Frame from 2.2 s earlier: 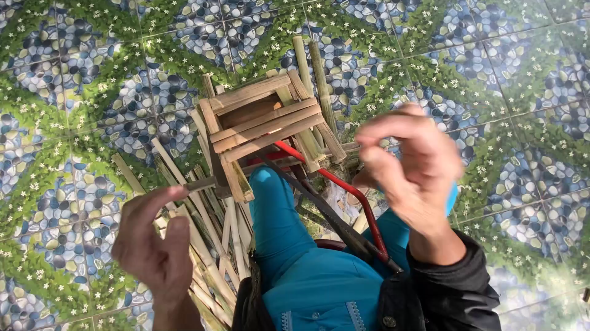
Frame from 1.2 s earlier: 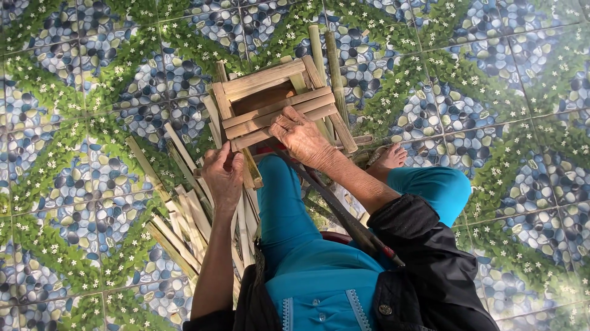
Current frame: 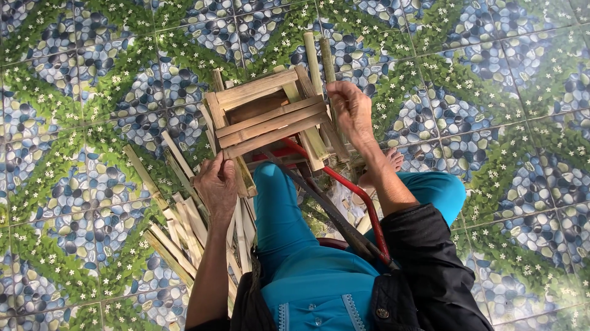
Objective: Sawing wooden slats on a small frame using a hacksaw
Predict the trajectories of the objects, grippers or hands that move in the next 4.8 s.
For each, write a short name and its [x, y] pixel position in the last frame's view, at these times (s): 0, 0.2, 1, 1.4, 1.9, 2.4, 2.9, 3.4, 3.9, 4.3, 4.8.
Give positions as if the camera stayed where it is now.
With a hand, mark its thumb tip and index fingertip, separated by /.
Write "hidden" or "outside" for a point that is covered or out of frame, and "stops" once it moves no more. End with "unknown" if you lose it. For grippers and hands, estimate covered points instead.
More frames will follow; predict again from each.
left hand: [229, 162]/[225, 153] [229, 163]/[225, 153] [273, 149]/[256, 120] [285, 142]/[282, 108] [284, 139]/[288, 108] [282, 138]/[289, 110] [279, 139]/[290, 109] [280, 141]/[289, 110] stops
right hand: [334, 96]/[326, 91] [338, 104]/[332, 98] [338, 106]/[332, 100] [339, 109]/[332, 102] [333, 111]/[326, 103] [332, 112]/[326, 106] [331, 110]/[328, 105] [333, 106]/[329, 105] [317, 136]/[316, 96] [323, 136]/[320, 101] [320, 136]/[316, 94]

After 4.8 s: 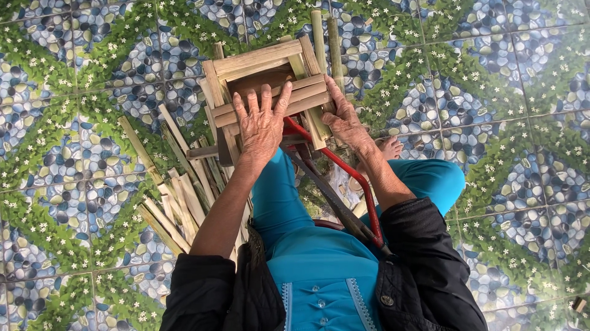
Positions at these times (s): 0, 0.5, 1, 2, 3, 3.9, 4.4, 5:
left hand: [278, 120]/[288, 85] [276, 121]/[284, 85] [277, 121]/[285, 84] [276, 112]/[288, 83] [272, 103]/[276, 80] [274, 106]/[278, 80] [271, 97]/[272, 78] [270, 94]/[274, 73]
right hand: [322, 115]/[321, 70] [320, 117]/[325, 78] [316, 119]/[324, 77] [323, 121]/[321, 75] [321, 119]/[327, 78] [314, 118]/[308, 66] [291, 92]/[285, 78] [294, 82]/[291, 73]

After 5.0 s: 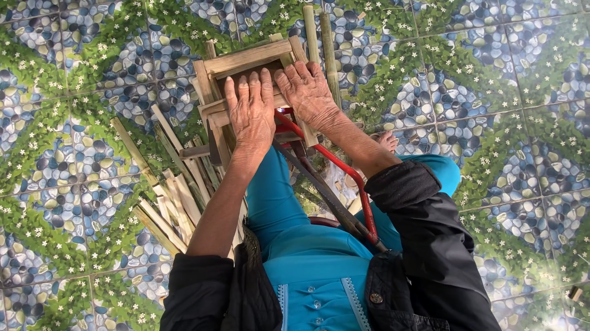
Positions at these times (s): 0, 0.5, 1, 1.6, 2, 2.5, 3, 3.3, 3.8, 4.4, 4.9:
flat bamboo slat: [260, 93] [287, 48] [299, 110] [299, 110] [314, 127] [314, 130] [310, 133] [310, 132] [270, 123] [210, 145] [285, 172]
flat bamboo slat: [263, 102] [279, 56] [273, 105] [214, 101] [246, 97] stops
flat bamboo slat: [267, 109] [267, 59] [260, 110] [221, 110] [249, 108] [252, 109] stops
left hand: [259, 92]/[262, 70] [299, 121]/[290, 89] [284, 120]/[290, 114] [219, 115]/[207, 105] [254, 108]/[244, 95] [254, 114]/[242, 94] [273, 128]/[246, 81] [278, 130]/[254, 86] [257, 114]/[270, 109] [207, 127]/[217, 128] [290, 154]/[297, 154]
right hand: [284, 79]/[280, 70] [304, 121]/[292, 121] [280, 156]/[276, 146] [312, 141]/[295, 144] [331, 148]/[320, 145] [324, 162]/[325, 154] [315, 168]/[317, 155] [314, 167]/[316, 153] [302, 174]/[305, 153] [335, 205]/[337, 195] [335, 191]/[327, 171]

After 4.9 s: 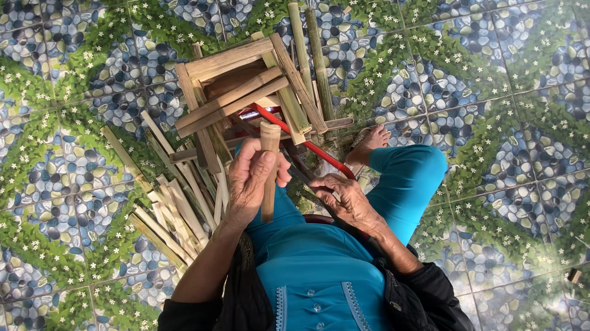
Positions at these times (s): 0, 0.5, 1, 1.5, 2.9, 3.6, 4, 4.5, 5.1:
flat bamboo slat: [269, 172] [282, 166] [278, 174] [257, 176] [216, 185] [228, 89] [229, 82] [232, 77] [232, 77]
left hand: [273, 153]/[281, 153] [293, 152]/[299, 150] [294, 159]/[301, 161] [298, 155]/[297, 146] [248, 153]/[253, 149] [265, 67]/[277, 58] [274, 65]/[280, 46] [303, 140]/[305, 145] [308, 220]/[303, 218]
right hand: [324, 188]/[315, 168] [315, 188]/[314, 164] [325, 133]/[319, 123] [316, 139]/[311, 133] [327, 199]/[327, 189] [321, 202]/[320, 187] [319, 204]/[319, 193] [327, 198]/[329, 186] [339, 190]/[344, 176]

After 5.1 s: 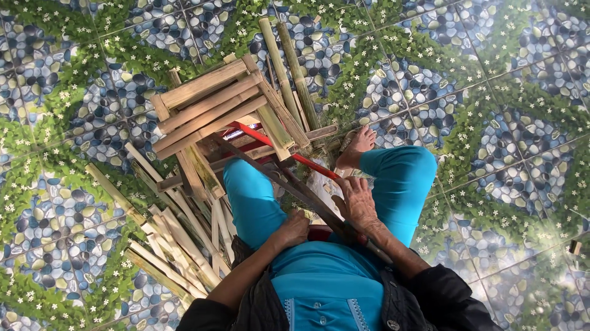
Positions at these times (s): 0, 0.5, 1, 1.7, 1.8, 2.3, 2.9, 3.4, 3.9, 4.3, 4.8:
red hacksaw: [306, 163] [309, 165] [356, 175] [493, 101] [505, 87] [341, 36] [413, 5] [348, 14] [340, 14] [351, 12] [327, 19]
flat bamboo slat: [209, 103] [209, 103] [209, 103] [209, 103] [209, 103] [209, 103] [209, 103] [205, 100] [190, 89] [181, 85] [175, 88]
left hand: [308, 230]/[303, 229] [310, 229]/[302, 217] [310, 221]/[301, 233] [350, 236]/[361, 242] [372, 220]/[388, 216] [386, 81]/[384, 55] [275, 69]/[272, 68] [241, 87]/[233, 82] [228, 88]/[223, 74] [216, 90]/[215, 78] [214, 87]/[209, 72]
right hand: [333, 196]/[336, 182] [346, 198]/[350, 196] [407, 214]/[411, 214] [530, 203]/[555, 182] [516, 190]/[559, 168] [368, 145]/[395, 127] [352, 147]/[353, 148] [341, 158]/[345, 162] [341, 162]/[349, 174] [346, 163]/[351, 176] [343, 172]/[342, 171]

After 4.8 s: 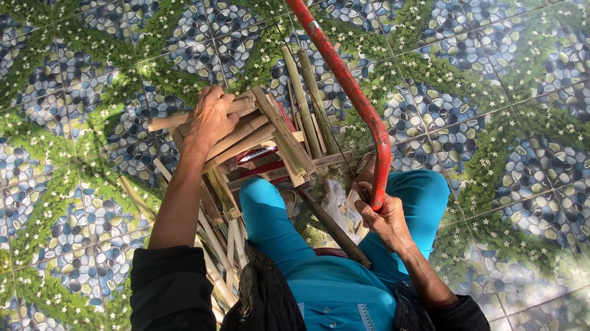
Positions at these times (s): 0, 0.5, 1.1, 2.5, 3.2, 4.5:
red hacksaw: [339, 72] [319, 72] [307, 81] [302, 81] [297, 92] [293, 92]
flat bamboo slat: [202, 114] [219, 112] [220, 115] [218, 119] [216, 120] [213, 120]
left hand: [236, 113]/[233, 100] [260, 101]/[258, 76] [252, 107]/[259, 97] [254, 105]/[257, 86] [253, 101]/[255, 91] [255, 99]/[257, 98]
right hand: [354, 201]/[353, 200] [347, 205]/[356, 190] [343, 219]/[349, 188] [346, 227]/[368, 189] [346, 229]/[362, 195] [357, 200]/[350, 238]

